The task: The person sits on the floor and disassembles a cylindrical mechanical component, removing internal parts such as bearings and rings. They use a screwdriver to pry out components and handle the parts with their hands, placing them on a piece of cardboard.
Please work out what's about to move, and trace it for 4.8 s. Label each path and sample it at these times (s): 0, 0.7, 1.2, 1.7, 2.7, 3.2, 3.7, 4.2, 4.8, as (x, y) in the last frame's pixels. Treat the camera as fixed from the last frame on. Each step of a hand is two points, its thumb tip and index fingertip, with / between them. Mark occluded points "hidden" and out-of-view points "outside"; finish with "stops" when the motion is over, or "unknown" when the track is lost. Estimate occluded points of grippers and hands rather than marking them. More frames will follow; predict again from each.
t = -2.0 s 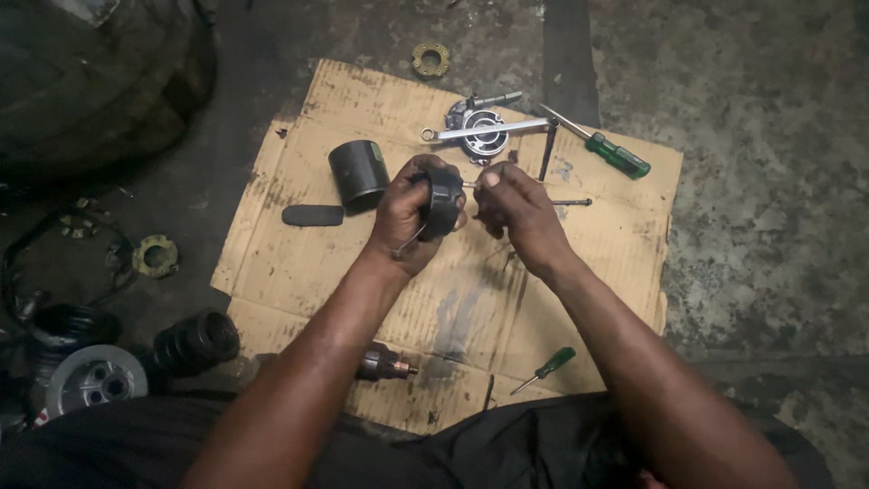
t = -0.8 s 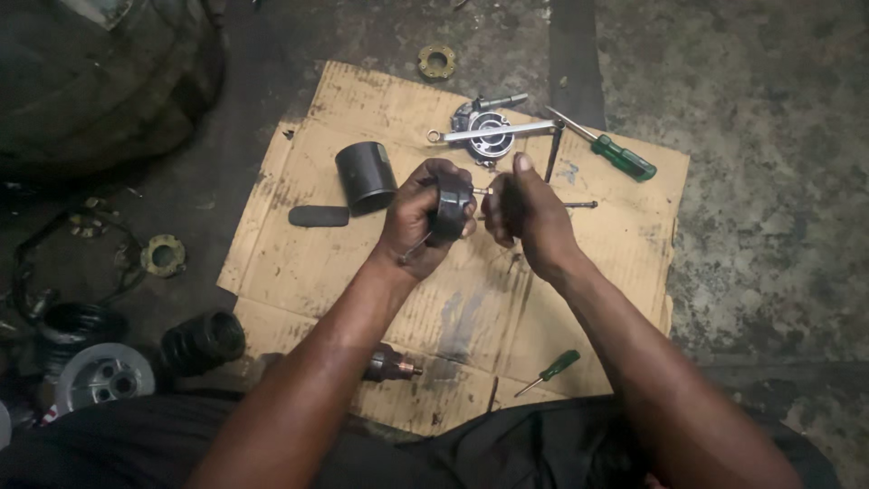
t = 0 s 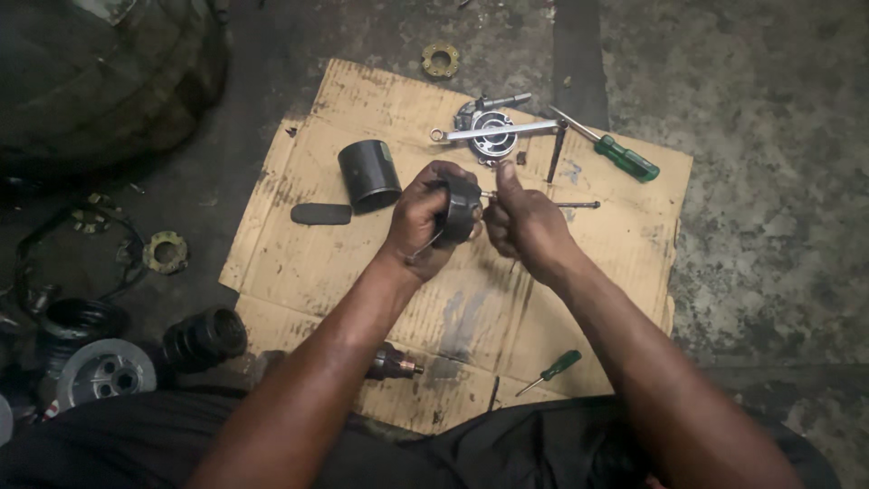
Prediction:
left hand: (453, 191)/(456, 172) (458, 195)/(463, 177) (455, 194)/(459, 177) (459, 203)/(468, 184) stops
right hand: (509, 164)/(511, 218) (505, 163)/(505, 207) (507, 186)/(498, 205) (496, 169)/(497, 218) (505, 174)/(501, 215) (498, 182)/(493, 207) (505, 176)/(504, 214) (500, 185)/(493, 207) (511, 173)/(494, 204)

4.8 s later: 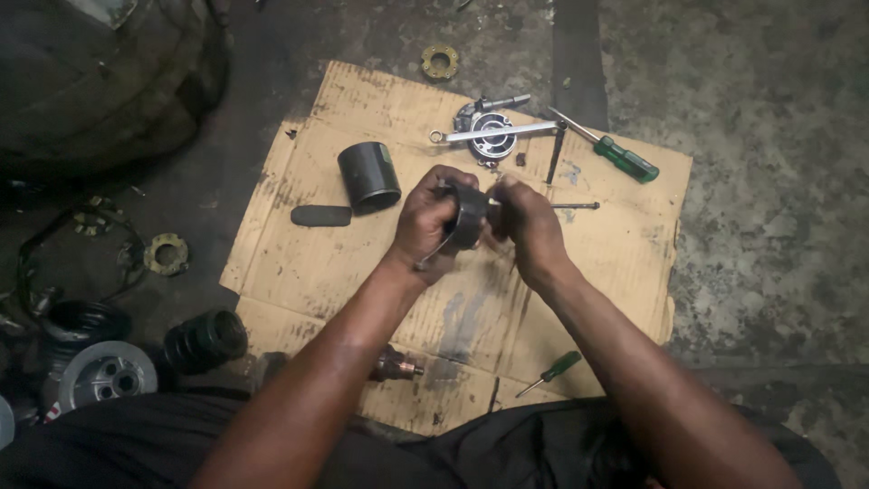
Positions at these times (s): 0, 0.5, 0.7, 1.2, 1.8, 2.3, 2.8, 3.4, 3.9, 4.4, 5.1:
black motor end cap with silver interior: (467, 217) (470, 220) (466, 215) (459, 214) (449, 198) (474, 219) (424, 164) (444, 166) (448, 169) (454, 166) (465, 165)
yellowish brush holder ring: (439, 61) (439, 61) (439, 61) (439, 61) (439, 61) (439, 61) (438, 51) hidden hidden (538, 162) hidden
left hand: (461, 200)/(467, 180) (465, 198)/(471, 180) (459, 195)/(463, 176) (456, 189)/(457, 174) (432, 181)/(443, 166) (463, 194)/(479, 178) (398, 138)/(422, 137) (425, 129)/(440, 120) (429, 145)/(447, 122) (439, 164)/(457, 125) (446, 160)/(464, 123)
right hand: (512, 173)/(494, 204) (499, 176)/(490, 216) (510, 177)/(497, 205) (491, 192)/(487, 207) (509, 184)/(518, 191) (512, 203)/(516, 201) (444, 59)/(453, 36) (528, 272)/(530, 286) (483, 333)/(496, 342) (558, 172)/(529, 152) (529, 341)/(532, 269)

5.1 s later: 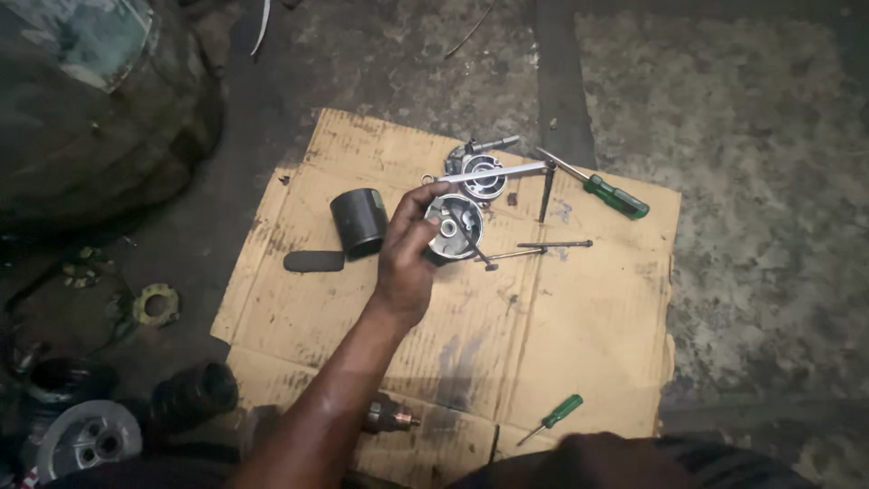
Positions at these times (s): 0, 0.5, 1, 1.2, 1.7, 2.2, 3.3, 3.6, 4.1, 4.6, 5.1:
black motor end cap with silver interior: (452, 227) (458, 233) (448, 231) (448, 236) (441, 236) (440, 234) (448, 241) (456, 246) stops
yellowish brush holder ring: hidden hidden hidden hidden (508, 232) (496, 232) (497, 242) (476, 241) (470, 246) stops
left hand: (433, 223)/(449, 185) (431, 224)/(453, 192) (422, 223)/(444, 189) (423, 216)/(441, 193) (407, 203)/(436, 195) (406, 205)/(436, 196) (425, 220)/(442, 209) (433, 224)/(452, 213) (440, 223)/(460, 211) (443, 221)/(466, 210) (467, 234)/(468, 211)
right hand: (524, 421)/(524, 339) (550, 416)/(562, 367) (572, 201)/(569, 211) (568, 192)/(558, 217) (538, 207)/(511, 224) (529, 213)/(511, 212) (523, 232)/(520, 215) (493, 256)/(492, 218) (485, 259)/(484, 226) stops

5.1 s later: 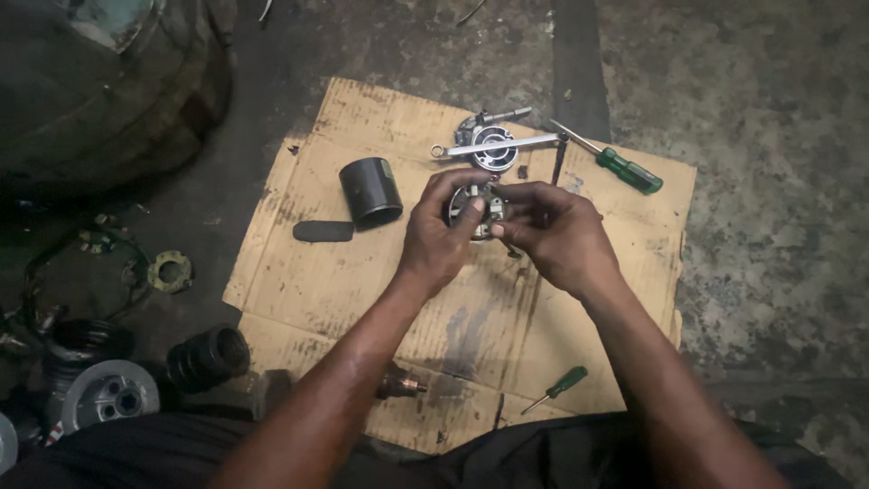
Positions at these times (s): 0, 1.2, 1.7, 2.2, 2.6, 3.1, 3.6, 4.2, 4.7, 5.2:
black motor end cap with silver interior: (472, 212) (465, 194) (471, 196) (474, 197) (475, 197) (478, 196) (479, 213) (447, 195) (465, 237) (460, 259)
yellowish brush holder ring: (479, 212) (467, 195) (473, 196) (476, 197) (476, 197) (479, 196) (481, 213) (447, 195) (466, 238) (464, 259)
left hand: (482, 202)/(484, 179) (472, 186)/(452, 146) (459, 191)/(468, 156) (467, 187)/(468, 156) (466, 186)/(470, 157) (469, 184)/(472, 155) (468, 204)/(469, 178) (429, 173)/(439, 160) (471, 211)/(473, 202) (464, 242)/(461, 229)
right hand: (495, 231)/(496, 197) (479, 246)/(482, 198) (481, 238)/(488, 201) (486, 236)/(492, 205) (481, 237)/(493, 198) (485, 239)/(496, 205) (469, 249)/(500, 210) (596, 174)/(604, 157) (521, 193)/(522, 179) (532, 178)/(536, 167)

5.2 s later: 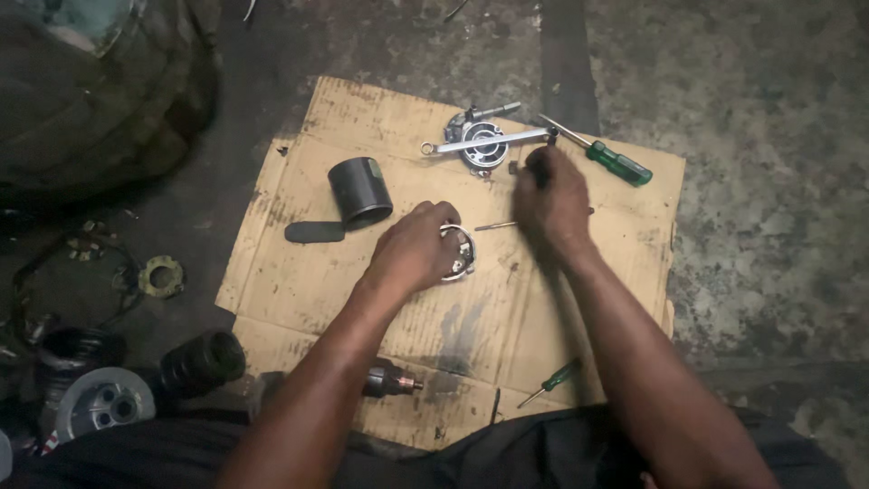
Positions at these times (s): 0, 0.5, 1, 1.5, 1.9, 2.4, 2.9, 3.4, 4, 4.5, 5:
yellowish brush holder ring: (454, 253) (440, 264) stops
small dark springs: (513, 167) (493, 173) (474, 180) (471, 180) (468, 181) (472, 174) (461, 171) (465, 179) (469, 189) (465, 187) (462, 186)
left hand: (455, 236)/(452, 224) (458, 218)/(435, 201) (465, 182)/(464, 176) (431, 165)/(429, 161) (460, 180)/(463, 184) (465, 181)/(466, 168) (452, 175)/(452, 162) (456, 194)/(462, 193) (465, 194)/(466, 189) (446, 177)/(451, 169) (455, 187)/(458, 180)
right hand: (522, 171)/(525, 159) (510, 176)/(514, 166) (480, 186)/(482, 179) (487, 171)/(484, 161) (468, 187)/(462, 174) (482, 174)/(484, 163) (474, 180)/(477, 169) (503, 172)/(501, 169) (470, 196)/(469, 189) (470, 190)/(466, 173) (468, 192)/(477, 164)

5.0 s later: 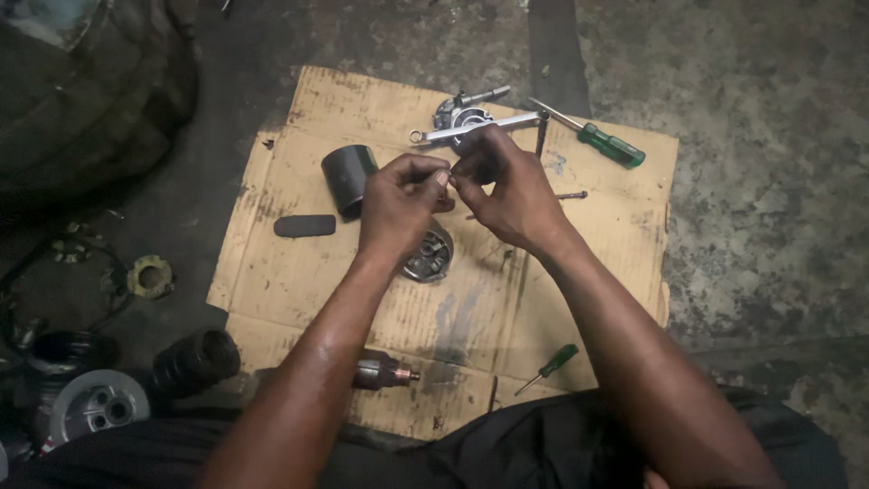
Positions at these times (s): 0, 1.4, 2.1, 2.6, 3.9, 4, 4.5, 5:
black motor end cap with silver interior: (426, 254) (426, 254) (426, 254) (426, 254) (439, 185) (441, 182) stops
yellowish brush holder ring: (426, 254) (426, 254) (426, 254) (426, 254) (438, 185) stops
small dark springs: (449, 174) (442, 165) (453, 177) (472, 165) hidden hidden hidden hidden
left hand: (444, 176)/(447, 169) (427, 161)/(436, 163) (440, 170)/(451, 178) (411, 292)/(438, 205) (425, 188)/(434, 149) (427, 185)/(436, 146) (428, 185)/(441, 145) (439, 178)/(447, 143)
right hand: (457, 180)/(465, 151) (450, 175)/(447, 153) (458, 179)/(458, 172) (482, 163)/(476, 164) (477, 176)/(474, 163) (476, 178)/(475, 165) (472, 194)/(460, 186) (473, 186)/(466, 179)

